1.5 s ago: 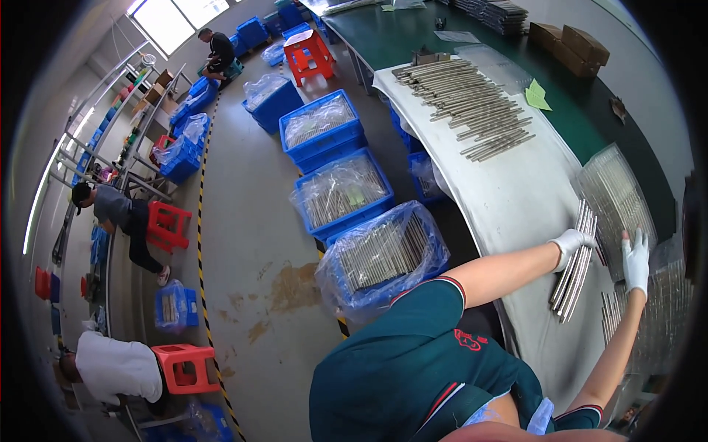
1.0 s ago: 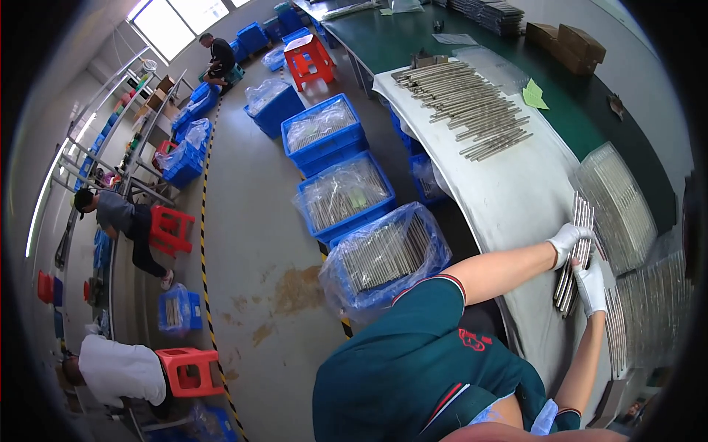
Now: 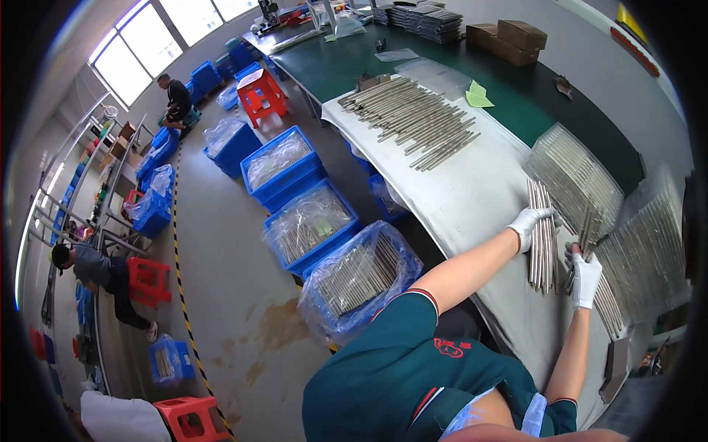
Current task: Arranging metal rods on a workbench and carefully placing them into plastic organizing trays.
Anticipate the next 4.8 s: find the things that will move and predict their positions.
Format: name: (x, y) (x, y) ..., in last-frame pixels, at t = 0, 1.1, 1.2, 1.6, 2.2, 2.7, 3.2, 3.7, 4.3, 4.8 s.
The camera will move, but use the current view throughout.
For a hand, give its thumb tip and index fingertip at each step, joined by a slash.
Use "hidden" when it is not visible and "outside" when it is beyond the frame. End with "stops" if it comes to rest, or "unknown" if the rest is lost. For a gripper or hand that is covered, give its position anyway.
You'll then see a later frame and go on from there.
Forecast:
handful of metal rods: (587, 230) (521, 270) (520, 244) (575, 160) (573, 159) (570, 155) (566, 162) (572, 172) stops
handful of metal rods: hidden hidden hidden hidden hidden hidden hidden hidden (553, 243) (600, 273)
right hand: (575, 246)/(574, 245) (561, 259)/(559, 250) (564, 233)/(564, 227) (597, 180)/(598, 173) (590, 174)/(592, 167) (587, 169)/(591, 161) (570, 174)/(580, 172) (571, 187)/(585, 175) (545, 240)/(539, 243) (584, 274)/(581, 264)

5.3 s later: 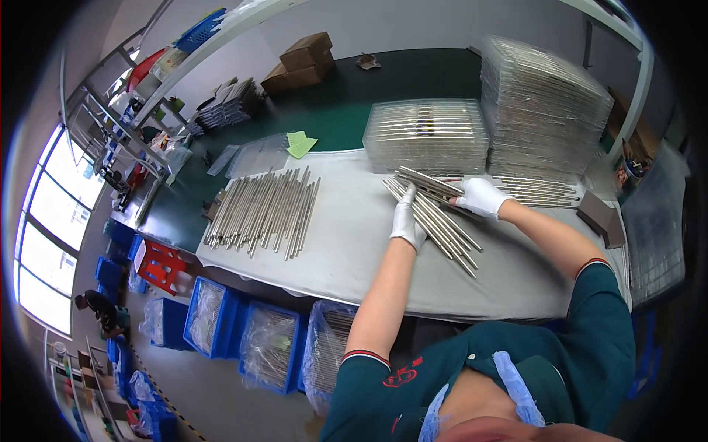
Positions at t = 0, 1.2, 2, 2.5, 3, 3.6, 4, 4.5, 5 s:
bundle of metal rods: (434, 223) (438, 222) (435, 222) (422, 218) (416, 218) (427, 216) (422, 219) (429, 223) (433, 226)
handful of metal rods: (434, 187) (416, 108) (421, 110) (421, 110) (421, 110) (421, 110) (421, 110) (421, 110) hidden
clear plastic tray: hidden hidden hidden hidden hidden hidden (481, 114) (450, 251) (354, 86)
left hand: (411, 184)/(421, 184) (415, 184)/(425, 186) (416, 187)/(419, 178) (404, 194)/(404, 177) (399, 196)/(396, 178) (406, 195)/(402, 177) (413, 194)/(409, 176) (407, 192)/(409, 181) (418, 199)/(412, 181)
right hand: (453, 199)/(457, 194) (430, 105)/(428, 98) (471, 146)/(462, 126) unknown

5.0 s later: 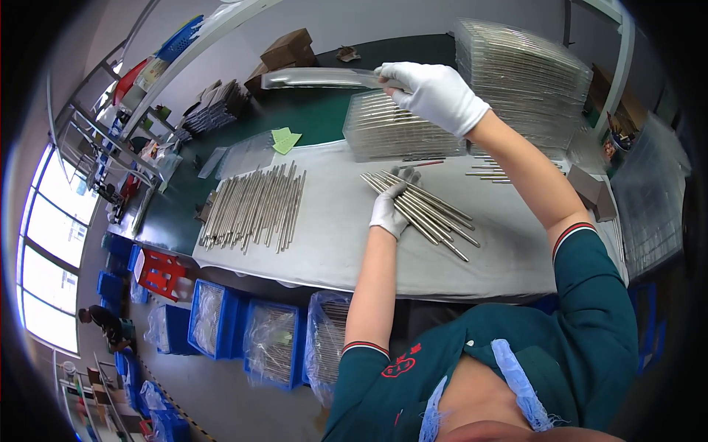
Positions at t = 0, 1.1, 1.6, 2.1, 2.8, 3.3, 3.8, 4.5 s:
bundle of metal rods: (421, 210) (420, 210) (418, 208) (436, 180) (455, 196) (438, 199) (415, 205) (419, 206)
handful of metal rods: hidden hidden hidden hidden hidden hidden (430, 186) (390, 106)
clear plastic tray: (330, 80) (397, 107) stops
left hand: (404, 185)/(398, 167) (403, 185)/(397, 170) (401, 178)/(396, 163) (451, 158)/(449, 145) (476, 207)/(473, 192) (463, 212)/(462, 192) (405, 183)/(413, 178) (408, 180)/(414, 172)
right hand: (395, 93)/(390, 82) (395, 136)/(393, 104) (412, 187)/(415, 157) (444, 220)/(441, 212) (449, 239)/(435, 217) (443, 232)/(437, 227) (428, 206)/(431, 212) (417, 104)/(419, 103)

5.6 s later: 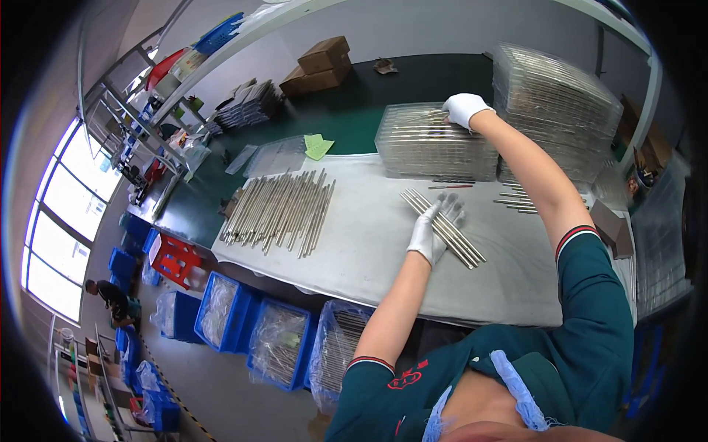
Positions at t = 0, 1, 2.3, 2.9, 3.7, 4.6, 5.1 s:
bundle of metal rods: (445, 229) (483, 206) (429, 107) (425, 111) (432, 114) stops
left hand: (439, 202)/(444, 194) (402, 195)/(438, 179) (404, 196)/(431, 187) (408, 195)/(435, 189) (412, 194)/(439, 189) (382, 192)/(407, 187) (382, 193)/(405, 187)
right hand: (447, 123)/(446, 111) (464, 231)/(459, 230) (453, 109)/(451, 102) (448, 109)/(444, 103) (442, 99)/(438, 90) unknown

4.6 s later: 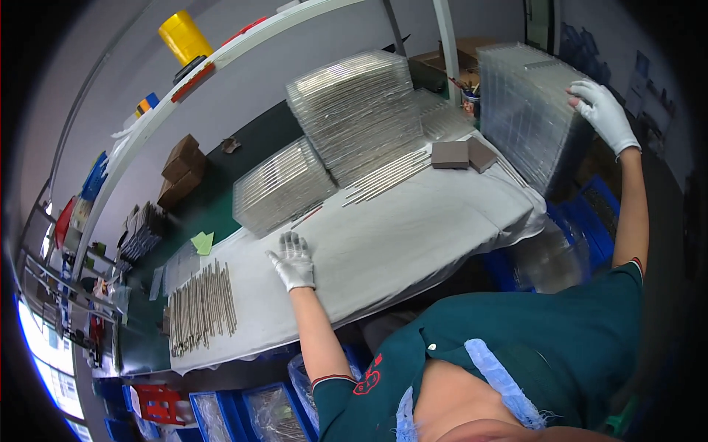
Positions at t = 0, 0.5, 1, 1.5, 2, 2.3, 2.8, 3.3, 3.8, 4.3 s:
clear plastic tray: (533, 69) (533, 69) (538, 69) outside (336, 264) (335, 271) (334, 268) (216, 186) (274, 172) (272, 174)
right hand: (575, 99)/(572, 83) (582, 104)/(579, 99) (573, 91)/(581, 87) outside (365, 205)/(370, 203) (383, 299)/(369, 277) (378, 286)/(371, 275) (262, 159)/(260, 150) (289, 177)/(295, 171) (274, 186)/(268, 167)

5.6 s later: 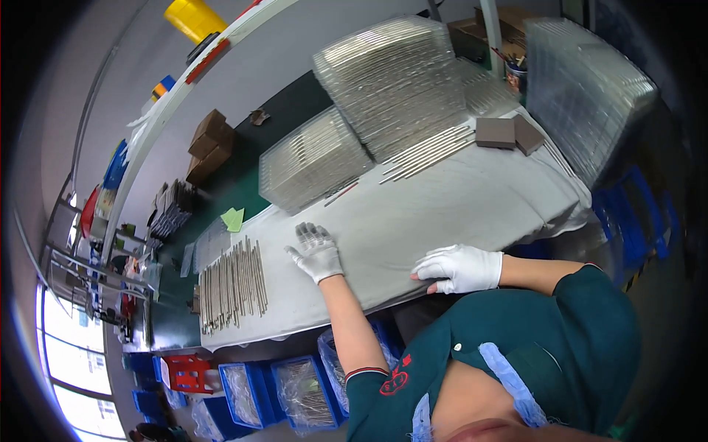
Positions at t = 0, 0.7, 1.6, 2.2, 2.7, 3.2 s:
brown sanding block: (494, 133) (492, 134) (483, 103) stops
white table cloth: (376, 227) (376, 227) (376, 227) (376, 227) (376, 227) (383, 242)
left hand: (284, 246)/(296, 228) (296, 359)/(301, 337) (336, 334)/(347, 321) (379, 322)/(387, 321) (382, 307)/(390, 299) (376, 311)/(387, 309)
right hand: (432, 294)/(417, 276) (509, 150)/(500, 116) (503, 205)/(497, 177) (540, 245)/(536, 253) (548, 237)/(543, 251) (550, 231)/(550, 239)

